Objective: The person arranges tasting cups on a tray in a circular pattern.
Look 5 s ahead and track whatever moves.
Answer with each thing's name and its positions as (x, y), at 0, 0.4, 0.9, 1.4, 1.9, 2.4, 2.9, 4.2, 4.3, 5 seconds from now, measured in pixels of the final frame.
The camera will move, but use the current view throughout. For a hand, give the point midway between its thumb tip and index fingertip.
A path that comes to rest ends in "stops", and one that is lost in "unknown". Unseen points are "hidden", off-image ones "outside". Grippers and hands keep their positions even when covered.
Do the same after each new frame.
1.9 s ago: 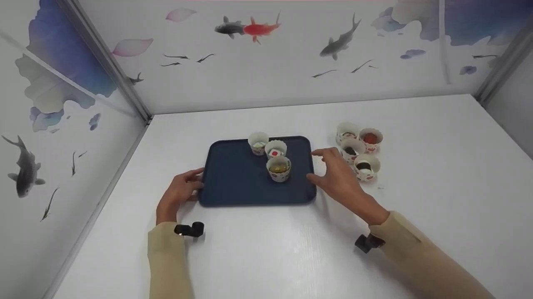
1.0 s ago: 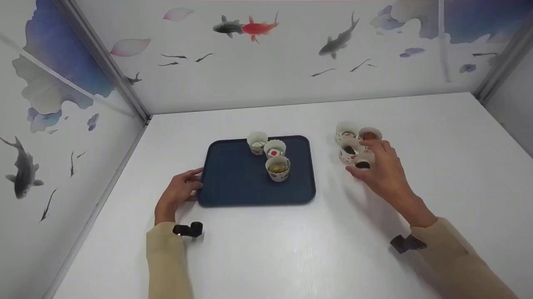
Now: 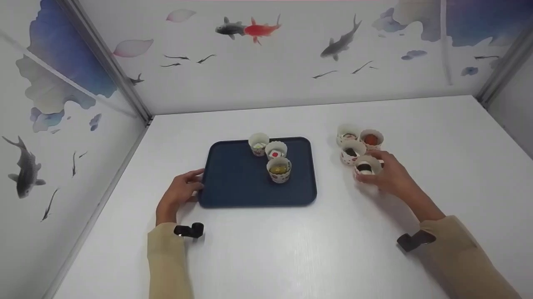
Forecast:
paper cup with seaweed-banded white sushi: (366, 169) (367, 168) (366, 169) (363, 170) (351, 174) (333, 182) (305, 183) (267, 185) stops
right hand: (364, 166) (366, 167) (366, 168) (362, 168) (350, 174) (333, 183) (305, 184) (271, 186) (270, 185) (273, 179)

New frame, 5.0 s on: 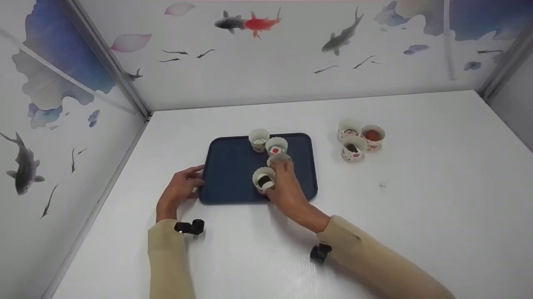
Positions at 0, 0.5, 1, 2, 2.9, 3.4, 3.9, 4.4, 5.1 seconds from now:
right hand: (274, 175) (281, 172) (301, 159) (351, 129) (379, 133) (381, 136) (377, 138) (375, 139) (382, 133)

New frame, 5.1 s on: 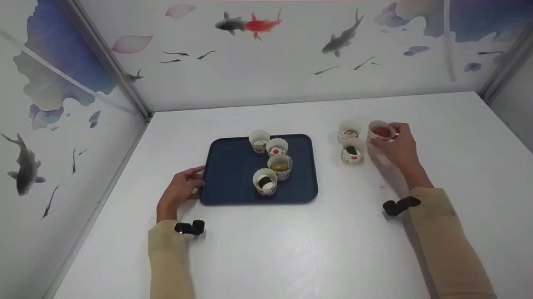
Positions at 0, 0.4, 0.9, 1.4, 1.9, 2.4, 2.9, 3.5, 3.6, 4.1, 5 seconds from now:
paper cup with red-orange sushi: (381, 133) (379, 125) (349, 129) (317, 141) (276, 152) (246, 165) (240, 177) stops
right hand: (383, 134) (379, 125) (349, 130) (318, 143) (276, 152) (245, 167) (241, 178) (244, 177) (244, 177) (246, 173) (268, 155)

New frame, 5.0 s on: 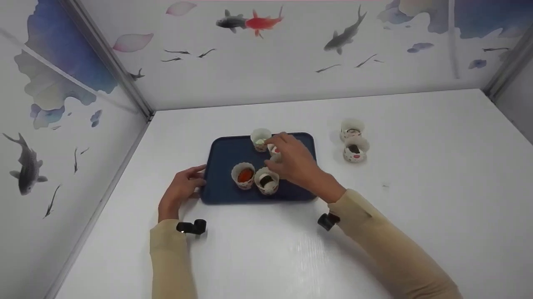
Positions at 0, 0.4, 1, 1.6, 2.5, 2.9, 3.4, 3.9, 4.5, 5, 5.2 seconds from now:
paper cup with dark seaweed sushi: (356, 149) (356, 149) (356, 149) (356, 149) (357, 147) (355, 146) (348, 146) (336, 147) (319, 150) (287, 153) (278, 151)
right hand: (269, 154) (303, 140) (336, 133) (357, 131) (359, 145) (356, 145) (351, 145) (339, 146) (320, 148) (289, 151) (279, 151)

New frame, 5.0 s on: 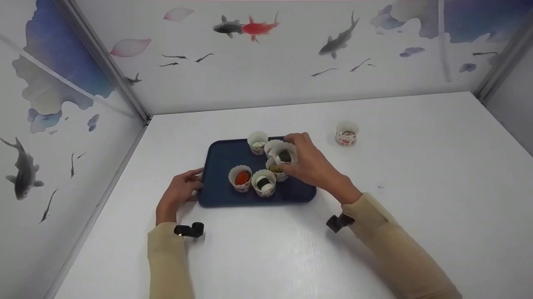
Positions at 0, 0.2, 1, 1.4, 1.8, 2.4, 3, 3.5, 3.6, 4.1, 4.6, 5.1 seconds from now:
paper cup with dark seaweed sushi: (284, 155) (275, 153) (247, 149) (240, 149) (235, 151) (232, 157) (231, 163) stops
right hand: (286, 154) (276, 153) (250, 150) (244, 147) (238, 149) (236, 155) (237, 158) (244, 144) (249, 140) (281, 132) (314, 122) (337, 117)

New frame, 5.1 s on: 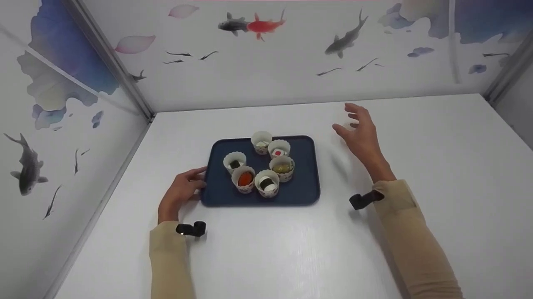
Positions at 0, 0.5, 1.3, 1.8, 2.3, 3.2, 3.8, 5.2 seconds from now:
paper cup with pale beige sushi: (352, 135) (352, 135) (353, 134) (351, 133) (343, 130) (325, 132) (308, 136) (249, 139)
right hand: (343, 118) (354, 119) (358, 131) (355, 131) (346, 128) (328, 130) (311, 133) (251, 139)

